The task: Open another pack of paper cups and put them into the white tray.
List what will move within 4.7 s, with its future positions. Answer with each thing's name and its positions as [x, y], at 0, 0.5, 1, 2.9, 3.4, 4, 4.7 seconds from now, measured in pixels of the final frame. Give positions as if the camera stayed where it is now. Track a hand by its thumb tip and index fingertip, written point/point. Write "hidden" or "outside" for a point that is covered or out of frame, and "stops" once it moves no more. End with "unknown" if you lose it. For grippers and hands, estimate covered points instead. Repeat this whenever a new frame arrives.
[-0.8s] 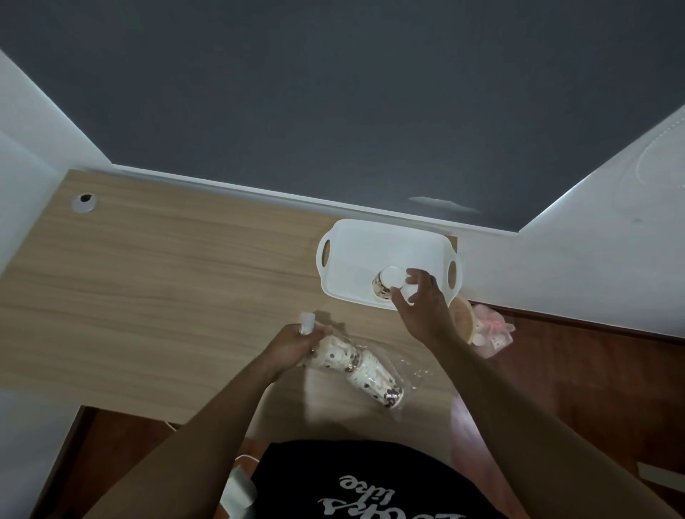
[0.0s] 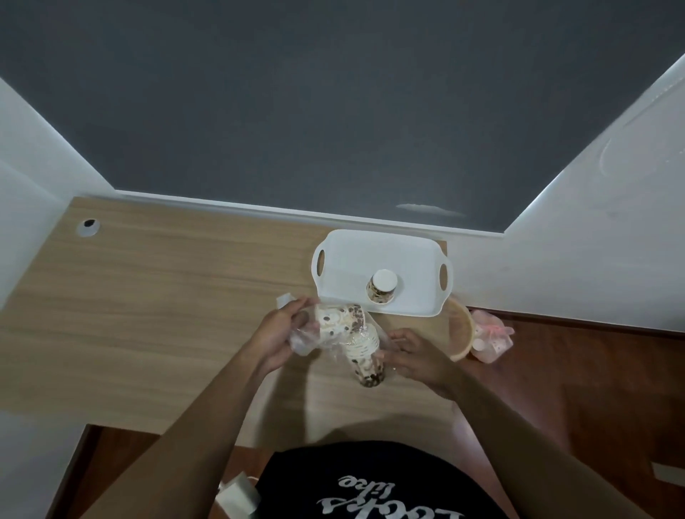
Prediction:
stack of patterned paper cups: [353, 337] [362, 306] [372, 327] [348, 330] [330, 327] [322, 323] [337, 283]
clear plastic cup sleeve: [345, 334] [367, 302] [374, 318] [371, 331] [370, 330] [379, 328] [368, 337]
left hand: [306, 300]/[320, 304] [312, 286]/[331, 293] [343, 311]/[342, 305] [326, 356]/[337, 338] [295, 334]/[310, 331] [315, 307]/[316, 307] [322, 277]/[332, 278]
right hand: [376, 355]/[384, 338] [404, 318]/[396, 313] [409, 316]/[405, 318] [420, 337]/[424, 337] [433, 339]/[439, 329] [448, 336]/[452, 320] [412, 344]/[451, 313]

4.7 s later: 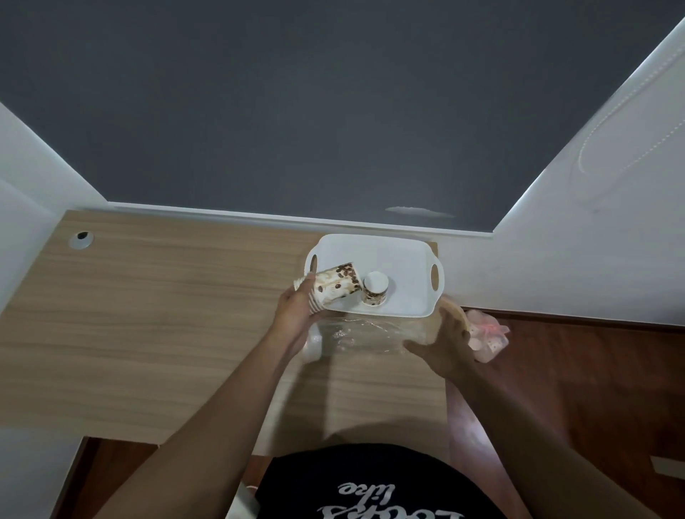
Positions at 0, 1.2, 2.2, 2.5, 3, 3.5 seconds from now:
stack of patterned paper cups: [330, 286] [376, 282] stops
clear plastic cup sleeve: [362, 338] [357, 332] [458, 334] [479, 338] [491, 343] [470, 328]
left hand: [314, 279]/[324, 281] [313, 323]/[314, 332] [446, 352]/[430, 342] [488, 359]/[468, 357] [491, 360]/[481, 355] [465, 327]/[453, 318]
right hand: [404, 343]/[442, 311] [378, 311]/[395, 290] [488, 391]/[480, 386] [483, 380]/[481, 380] [491, 364]/[488, 371] [479, 336]/[474, 340]

